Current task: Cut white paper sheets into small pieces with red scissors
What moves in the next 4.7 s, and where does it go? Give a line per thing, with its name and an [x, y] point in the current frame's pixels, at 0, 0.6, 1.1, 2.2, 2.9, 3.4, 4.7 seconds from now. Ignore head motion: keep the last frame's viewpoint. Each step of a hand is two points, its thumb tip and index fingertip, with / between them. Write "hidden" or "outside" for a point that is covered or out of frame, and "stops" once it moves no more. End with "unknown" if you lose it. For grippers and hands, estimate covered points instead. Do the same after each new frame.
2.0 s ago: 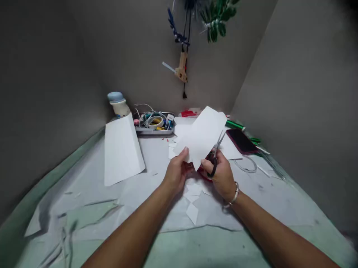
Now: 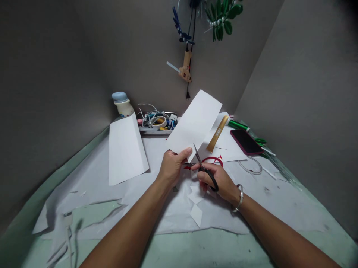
black-handled scissors: [202, 167] [202, 166] [202, 167] [202, 166] [201, 165] [201, 165] [222, 165]
white sheet with red printed side: [195, 126] [197, 123] [200, 122] [198, 123] [193, 127] [193, 129] [205, 134]
left hand: [192, 150]/[191, 150] [193, 149]/[191, 150] [194, 151]/[192, 150] [193, 151]/[188, 155] [192, 151]/[190, 152] [192, 150]/[190, 152] [197, 158]/[196, 151]
right hand: [196, 174]/[192, 171] [196, 173]/[192, 171] [197, 173]/[194, 173] [195, 173]/[195, 174] [194, 173]/[194, 175] [195, 171]/[195, 174] [221, 176]/[217, 173]

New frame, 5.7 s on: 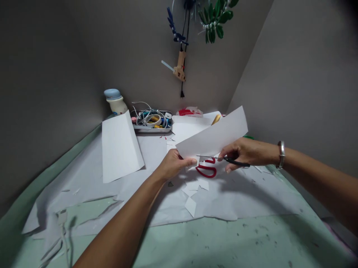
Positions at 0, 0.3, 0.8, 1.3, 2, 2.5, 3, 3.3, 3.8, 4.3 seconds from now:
black-handled scissors: [224, 159] [224, 159] [222, 159] [220, 161] [215, 163] [211, 163] [206, 161] [211, 153] [210, 149] [206, 155]
white sheet with red printed side: [213, 136] [212, 137] [212, 140] [212, 145] [209, 148] [204, 149] [200, 148] [195, 146] [198, 143] [198, 143]
small white diamond paper piece: [194, 163] [194, 163] [195, 165] [196, 169] [196, 171] [194, 171] [190, 168] [187, 162] [191, 158] [194, 158]
left hand: [197, 161]/[198, 158] [197, 162]/[198, 158] [198, 165]/[198, 163] [201, 168]/[202, 164] [201, 172]/[203, 168] [199, 171]/[200, 168] [195, 169]/[198, 161] [190, 161]/[181, 141] [195, 155]/[186, 137] [198, 159]/[196, 152]
right hand: [227, 172]/[221, 164] [226, 173]/[220, 163] [225, 171]/[219, 163] [222, 172]/[215, 165] [216, 174]/[211, 167] [212, 174]/[208, 166] [207, 171]/[205, 165] [207, 163]/[203, 157] [200, 154]/[201, 148] [197, 162]/[199, 155]

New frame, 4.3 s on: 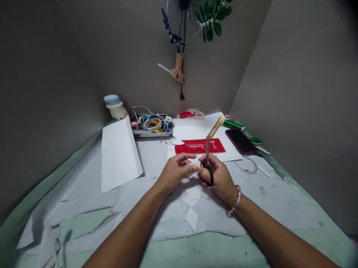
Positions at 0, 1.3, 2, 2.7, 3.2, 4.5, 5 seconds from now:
black-handled scissors: [208, 162] [210, 163] [211, 163] [210, 160] [219, 171] [216, 172] [216, 173]
left hand: [198, 167]/[196, 158] [198, 169]/[198, 170] [201, 168]/[200, 168] [195, 162]/[196, 163] [195, 162]/[195, 163] [197, 167]/[199, 167] [198, 168]/[198, 167]
right hand: [198, 169]/[200, 162] [201, 169]/[202, 161] [201, 169]/[203, 161] [201, 168]/[202, 160] [215, 186]/[215, 177] stops

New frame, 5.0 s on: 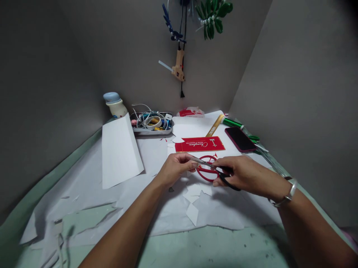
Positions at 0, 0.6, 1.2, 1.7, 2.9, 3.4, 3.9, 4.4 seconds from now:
black-handled scissors: [216, 169] [216, 169] [216, 169] [217, 170] [211, 167] [207, 164] [214, 154] [214, 154]
small white diamond paper piece: [196, 161] [196, 161] [197, 162] [197, 163] [199, 169] [197, 170] [198, 157] [198, 158]
left hand: [198, 165]/[199, 163] [199, 166]/[200, 166] [199, 166]/[198, 166] [199, 167]/[198, 169] [201, 172]/[201, 173] [201, 174]/[197, 176] [203, 165]/[202, 159] [203, 163]/[198, 168]
right hand: [215, 183]/[213, 175] [213, 182]/[212, 173] [214, 180]/[210, 172] [215, 181]/[218, 180] [205, 171]/[201, 164] [204, 173]/[200, 166] [205, 160]/[208, 155] [205, 160]/[206, 154]

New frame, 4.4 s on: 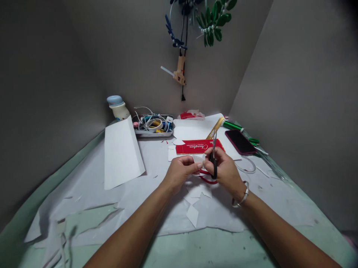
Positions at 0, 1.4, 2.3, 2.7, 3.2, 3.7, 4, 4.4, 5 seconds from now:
black-handled scissors: [214, 156] [216, 155] [216, 156] [217, 156] [216, 156] [215, 156] [222, 167] [219, 170] [216, 170]
left hand: [203, 165]/[198, 170] [198, 159]/[199, 162] [204, 165]/[200, 160] [204, 166]/[198, 160] [203, 165]/[198, 161] [199, 160]/[197, 162] [196, 158]/[194, 160] [199, 161]/[198, 161] [201, 164]/[201, 163]
right hand: [205, 162]/[206, 156] [206, 162]/[209, 154] [205, 163]/[209, 155] [205, 162]/[208, 154] [205, 163]/[208, 153] [205, 162]/[207, 155] [217, 180]/[218, 173] [216, 186]/[219, 179] [214, 185]/[216, 178]

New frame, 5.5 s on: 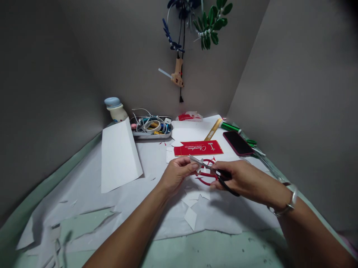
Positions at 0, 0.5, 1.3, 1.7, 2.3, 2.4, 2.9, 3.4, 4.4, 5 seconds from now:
black-handled scissors: [215, 172] [214, 171] [214, 171] [213, 171] [221, 168] [215, 159] [208, 163] [210, 157] [213, 156] [225, 168]
small white diamond paper piece: [195, 162] [197, 163] [196, 164] [197, 165] [197, 166] [198, 167] [199, 170] [199, 162] [199, 163] [195, 163]
left hand: [199, 165]/[198, 165] [201, 167]/[200, 165] [200, 166]/[199, 167] [201, 168]/[199, 169] [202, 167]/[198, 172] [201, 168]/[198, 173] [204, 173]/[201, 174] [202, 167]/[198, 168] [203, 165]/[202, 164] [198, 166]/[196, 166]
right hand: [211, 187]/[215, 182] [210, 187]/[212, 179] [210, 185]/[214, 180] [208, 184]/[208, 177] [209, 174]/[215, 173] [209, 170]/[211, 167] [204, 174]/[201, 166] [204, 167]/[204, 158] [205, 163]/[206, 156] [221, 179]/[219, 169]

